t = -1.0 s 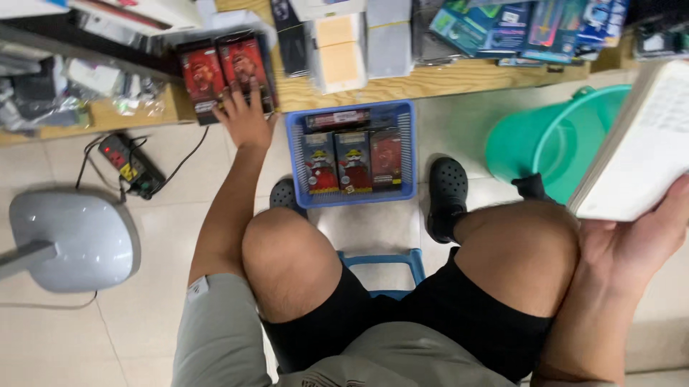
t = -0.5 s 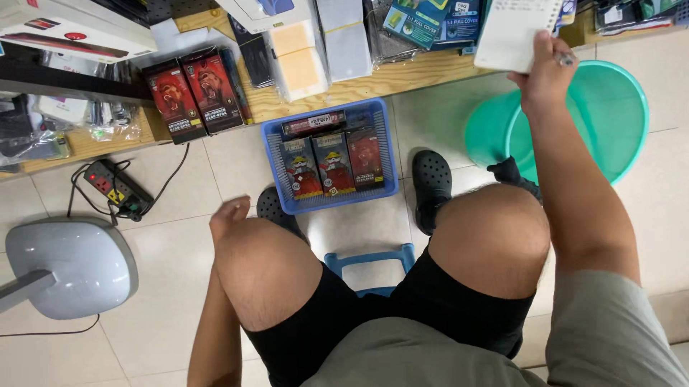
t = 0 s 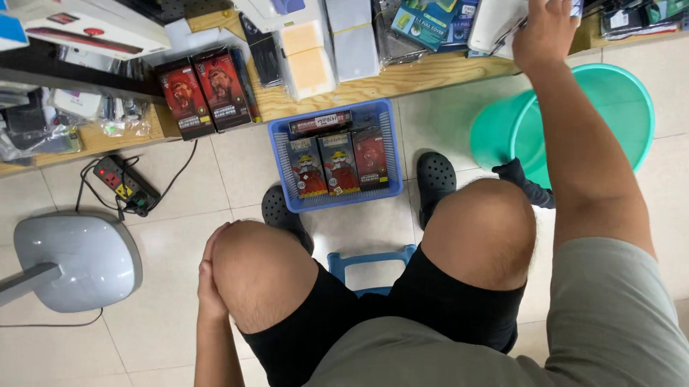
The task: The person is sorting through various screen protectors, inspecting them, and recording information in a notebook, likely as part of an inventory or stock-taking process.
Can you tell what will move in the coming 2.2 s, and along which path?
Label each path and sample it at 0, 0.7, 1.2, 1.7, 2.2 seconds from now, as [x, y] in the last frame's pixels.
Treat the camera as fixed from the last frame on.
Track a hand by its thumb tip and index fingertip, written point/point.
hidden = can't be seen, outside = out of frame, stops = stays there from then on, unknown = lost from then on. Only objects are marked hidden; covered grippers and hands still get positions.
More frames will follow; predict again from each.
dark ballpoint pen: [509, 34] [490, 15] stops
red and black screen protector pack: [370, 158] [370, 158] [369, 160] [364, 168] [328, 260]
left hand: [208, 262]/[228, 227] [238, 287]/[214, 268] [224, 296]/[198, 283] [236, 302]/[209, 288] [351, 271]/[277, 241]
right hand: [529, 27]/outside [365, 117]/[363, 102] [357, 151]/[363, 129] [366, 161]/[361, 137] [335, 227]/[339, 192]

